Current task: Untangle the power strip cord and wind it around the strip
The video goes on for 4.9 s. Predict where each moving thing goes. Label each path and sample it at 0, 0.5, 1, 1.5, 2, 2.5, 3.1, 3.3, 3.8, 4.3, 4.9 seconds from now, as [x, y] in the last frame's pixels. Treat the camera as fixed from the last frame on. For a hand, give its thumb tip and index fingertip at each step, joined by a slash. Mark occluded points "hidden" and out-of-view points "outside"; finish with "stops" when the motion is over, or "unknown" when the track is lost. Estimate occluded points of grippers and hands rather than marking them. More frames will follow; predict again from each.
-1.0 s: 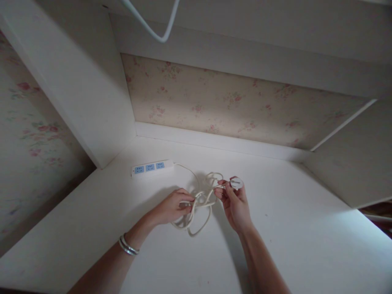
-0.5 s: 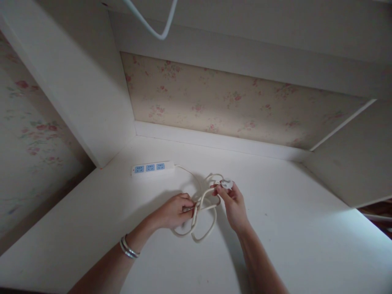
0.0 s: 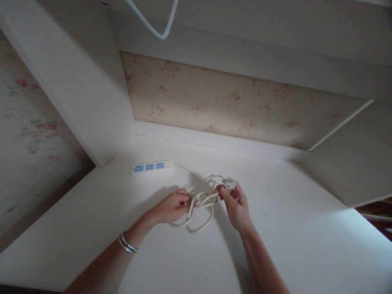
left hand: [196, 205]/[193, 213] [194, 207]/[194, 214] [196, 208]/[191, 215] [195, 205]/[189, 216] [192, 198]/[189, 209] [192, 200]/[191, 210] [191, 196]/[186, 204] [191, 196]/[187, 205] [190, 197]/[188, 204] [188, 202]/[187, 209] [193, 204]/[190, 210]
right hand: [222, 189]/[222, 185] [216, 193]/[216, 188] [211, 197]/[210, 190] [207, 199]/[205, 193] [211, 193]/[214, 185] [206, 202]/[201, 194] [208, 202]/[200, 198] [203, 203]/[198, 193] [204, 198]/[200, 191] [199, 201]/[199, 193] [195, 201]/[192, 193]

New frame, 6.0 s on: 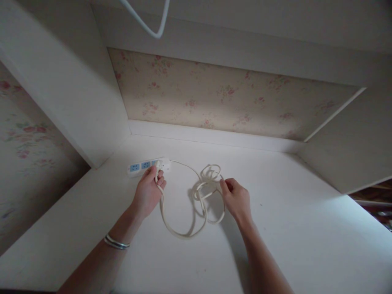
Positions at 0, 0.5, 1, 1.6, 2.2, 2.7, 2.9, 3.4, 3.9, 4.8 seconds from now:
white power strip with cord: [198, 193] [195, 189] [196, 190] [204, 175] [202, 173] [202, 169] [200, 169] [193, 173] [192, 174] [190, 173]
left hand: [160, 168]/[159, 171] [161, 169]/[160, 168] [156, 167]/[157, 169] [168, 172]/[174, 172] [174, 204]/[187, 229] [159, 171]/[165, 179] [162, 169]/[167, 177] [174, 173]/[179, 184] [193, 190]/[191, 186] [180, 181]/[180, 179]
right hand: [221, 182]/[221, 188] [209, 201]/[198, 195] [193, 225]/[190, 219] [212, 187]/[207, 184] [208, 186]/[203, 183] [208, 190]/[201, 179] [205, 191]/[196, 182] [193, 194]/[184, 190] [193, 191]/[187, 192] [244, 173]/[240, 174]

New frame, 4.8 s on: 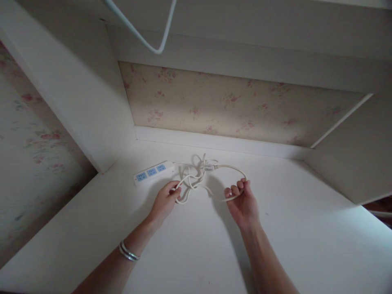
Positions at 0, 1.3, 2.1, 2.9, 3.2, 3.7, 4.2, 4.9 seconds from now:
white power strip with cord: [193, 179] [190, 176] [191, 179] [191, 187] [193, 185] [194, 183] [191, 188] [191, 192]
left hand: [183, 187]/[184, 184] [166, 180]/[168, 183] [189, 202]/[186, 194] [189, 198]/[190, 208] [187, 196]/[189, 206] [183, 192]/[185, 195] [184, 194]/[183, 204] [188, 204]/[192, 204]
right hand: [248, 180]/[244, 180] [257, 180]/[253, 184] unknown

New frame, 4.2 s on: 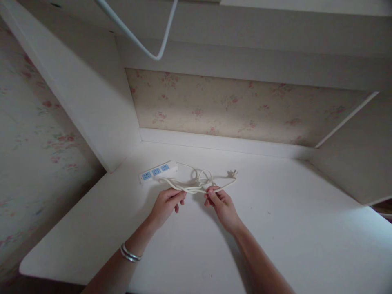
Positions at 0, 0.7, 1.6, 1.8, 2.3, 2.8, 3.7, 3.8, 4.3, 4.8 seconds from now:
left hand: [186, 192]/[186, 202] [191, 202]/[194, 202] [184, 198]/[185, 195] [183, 195]/[181, 192] [182, 195]/[182, 197] [186, 198]/[189, 204] [185, 192]/[184, 201] [185, 193]/[186, 199] [187, 193]/[190, 195] [184, 188]/[187, 190]
right hand: [210, 191]/[206, 192] [204, 193]/[201, 193] [234, 180]/[231, 184] [231, 181]/[228, 186] [204, 191]/[200, 197] [197, 199]/[192, 196] [207, 194]/[204, 186] [208, 192]/[203, 186] [205, 193]/[199, 185] [204, 195]/[199, 184]

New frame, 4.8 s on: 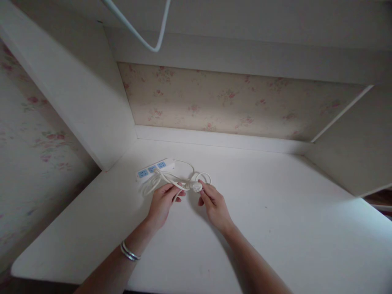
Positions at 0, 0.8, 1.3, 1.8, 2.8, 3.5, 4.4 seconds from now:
white power strip with cord: [188, 183] [187, 180] [186, 185] [186, 185] [197, 179] stops
left hand: [182, 184]/[184, 187] [187, 187]/[189, 187] [183, 188]/[189, 190] [189, 193]/[191, 192] [189, 201]/[188, 195] [185, 191]/[184, 198] [186, 196]/[187, 194]
right hand: [202, 191]/[197, 181] [201, 191]/[196, 188] [194, 198]/[190, 189] [188, 202]/[188, 190] [221, 179]/[219, 177] [214, 182]/[211, 185] [228, 178]/[224, 178]

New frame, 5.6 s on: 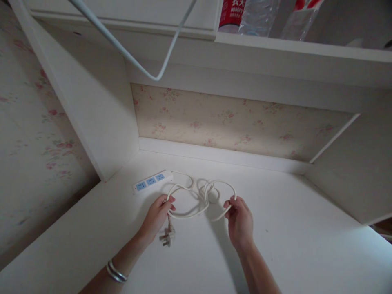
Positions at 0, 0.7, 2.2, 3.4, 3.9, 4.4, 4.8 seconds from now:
white power strip with cord: [201, 196] [199, 201] [202, 194] [202, 201] [218, 210] [217, 206] [220, 209]
left hand: [171, 202]/[175, 201] [171, 199]/[171, 198] [167, 196]/[165, 196] [163, 200]/[164, 202] [147, 194]/[147, 195] [147, 195]/[146, 197] [153, 203]/[154, 204]
right hand: [231, 200]/[230, 201] [208, 216]/[202, 220] unknown

